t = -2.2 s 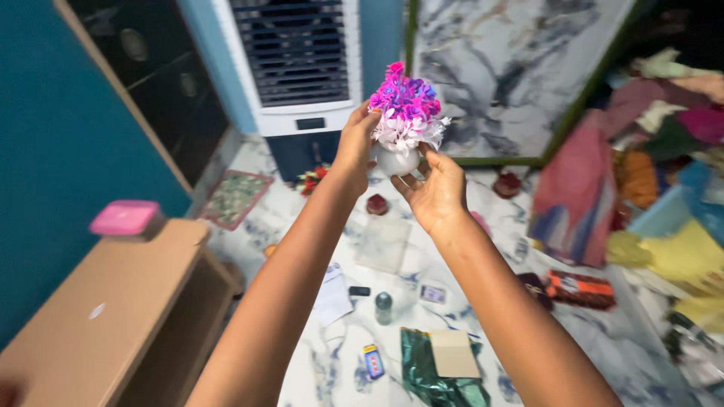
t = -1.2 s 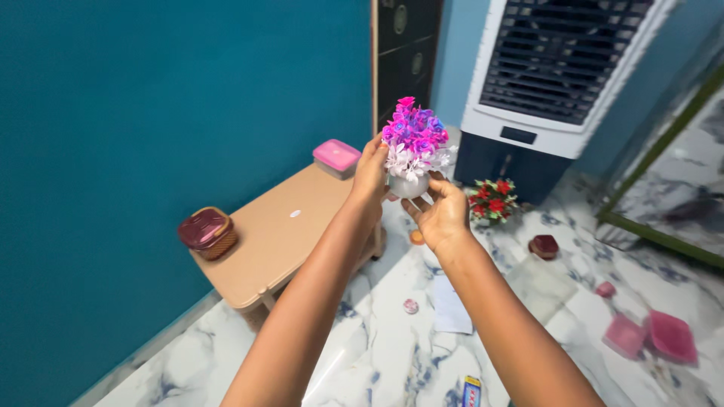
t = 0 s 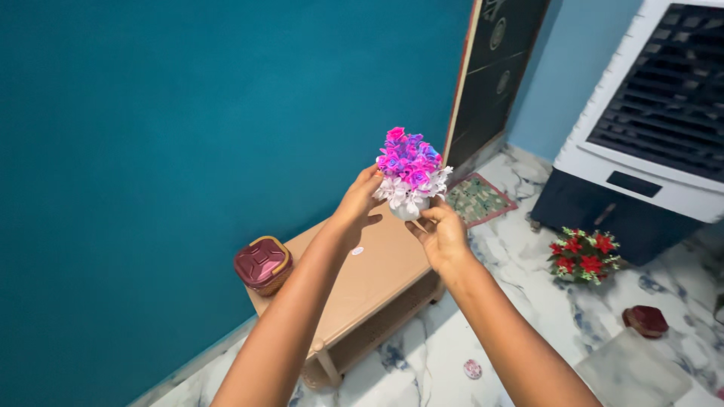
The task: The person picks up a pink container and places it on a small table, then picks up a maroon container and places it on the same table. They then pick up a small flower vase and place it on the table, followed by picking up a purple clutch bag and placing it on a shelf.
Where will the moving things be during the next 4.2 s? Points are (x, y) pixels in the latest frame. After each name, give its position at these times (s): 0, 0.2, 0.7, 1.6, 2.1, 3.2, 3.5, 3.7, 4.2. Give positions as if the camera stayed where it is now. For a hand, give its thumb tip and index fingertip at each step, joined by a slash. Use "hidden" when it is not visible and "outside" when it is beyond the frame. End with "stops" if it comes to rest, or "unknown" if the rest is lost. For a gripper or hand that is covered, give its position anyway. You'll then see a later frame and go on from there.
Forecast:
small white vase with pink and purple flowers: (409, 175) (388, 178) (360, 194) (352, 261) (343, 253) (322, 240) (328, 236) stops
left hand: (381, 173)/(382, 165) (359, 176)/(363, 170) (334, 191)/(339, 186) (333, 249)/(339, 246) (324, 247)/(329, 244) (310, 244)/(309, 232) (336, 242)/(342, 221) (350, 227)/(360, 205) (403, 205)/(420, 171)
right hand: (426, 212)/(422, 192) (403, 211)/(399, 192) (362, 223)/(365, 204) (354, 272)/(358, 260) (337, 265)/(344, 251) (344, 263)/(352, 252) (347, 242)/(356, 224) (359, 228)/(372, 208) (413, 219)/(443, 194)

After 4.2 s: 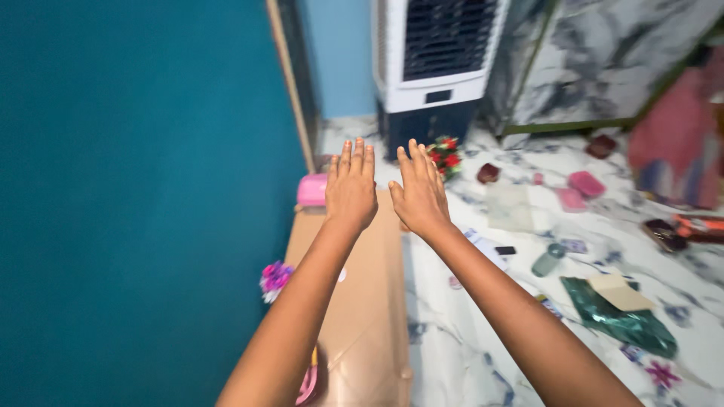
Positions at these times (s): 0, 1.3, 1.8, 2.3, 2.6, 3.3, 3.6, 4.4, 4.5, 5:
left hand: (371, 182)/(368, 144) outside outside outside outside outside outside outside outside outside
right hand: (393, 186)/(403, 150) outside outside outside outside outside outside outside outside outside

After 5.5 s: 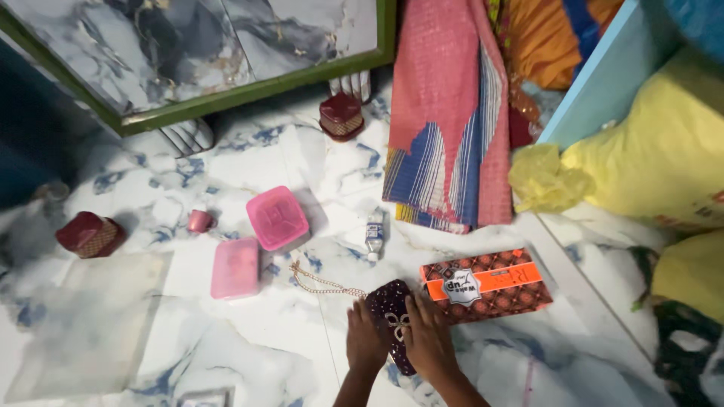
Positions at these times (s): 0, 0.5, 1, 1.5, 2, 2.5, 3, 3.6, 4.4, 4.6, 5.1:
purple clutch bag with gold chain: (394, 324) (396, 325) (386, 322) (353, 258) (306, 64) outside hidden hidden hidden hidden hidden
left hand: (385, 319)/(360, 297) (387, 315)/(379, 323) (382, 303)/(378, 299) (352, 220)/(355, 230) (303, 9)/(317, 57) outside unknown
right hand: (404, 327)/(411, 296) (409, 333)/(415, 309) (415, 280)/(415, 270) (405, 259)/(390, 284) (425, 178)/(412, 184) outside unknown

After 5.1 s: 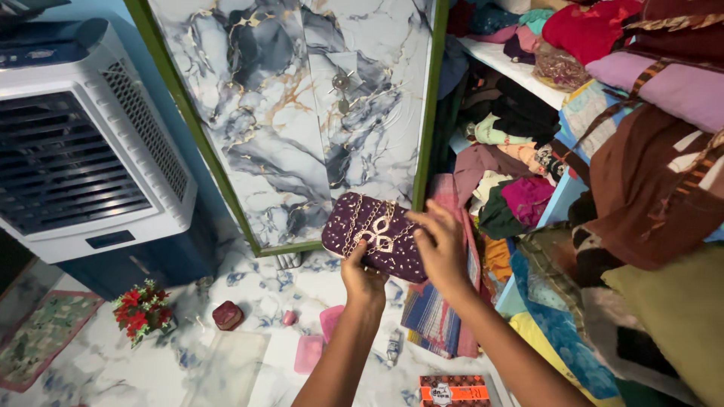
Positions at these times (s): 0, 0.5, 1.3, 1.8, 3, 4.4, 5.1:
purple clutch bag with gold chain: (378, 236) (383, 237) (382, 272) (416, 247) (595, 281) hidden hidden
left hand: (363, 245)/(365, 237) (362, 241)/(366, 234) (349, 260)/(363, 256) (399, 236)/(400, 232) (563, 264)/(557, 260) unknown
right hand: (416, 231)/(411, 212) (431, 251)/(418, 248) (423, 255)/(428, 262) (428, 228)/(427, 210) (640, 292)/outside unknown

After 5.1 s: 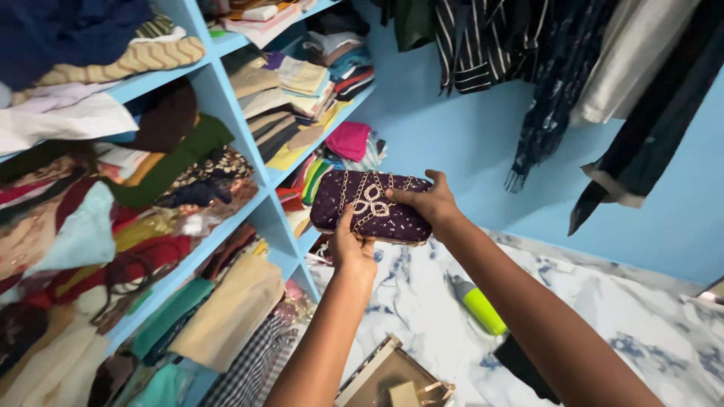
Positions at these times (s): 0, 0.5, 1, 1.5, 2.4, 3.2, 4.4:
purple clutch bag with gold chain: (372, 206) (411, 172) (409, 141) (368, 94) (228, 42) (208, 27) (228, 17)
left hand: (347, 206)/(349, 207) (384, 174)/(382, 176) (382, 149)/(378, 152) (351, 104)/(347, 105) (223, 44)/(217, 44) (238, 85)/(235, 94) (228, 34)/(219, 25)
right hand: (387, 195)/(429, 174) (431, 158)/(456, 150) (424, 126)/(442, 115) (386, 76)/(388, 77) (253, 16)/(242, 11) (250, 28)/(235, 2) (262, 28)/(251, 3)

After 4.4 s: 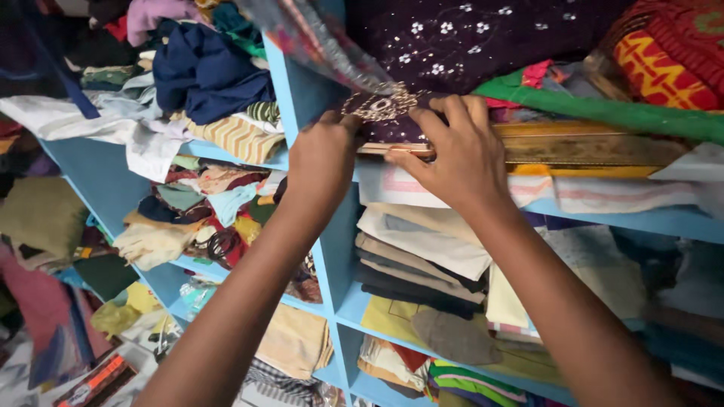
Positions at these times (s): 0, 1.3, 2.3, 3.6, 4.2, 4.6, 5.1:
purple clutch bag with gold chain: (382, 121) (340, 103) hidden hidden hidden hidden hidden
left hand: (352, 143)/(355, 127) (149, 271)/(100, 231) outside outside outside outside outside
right hand: (391, 159)/(415, 116) (167, 274)/(153, 224) outside outside outside outside outside

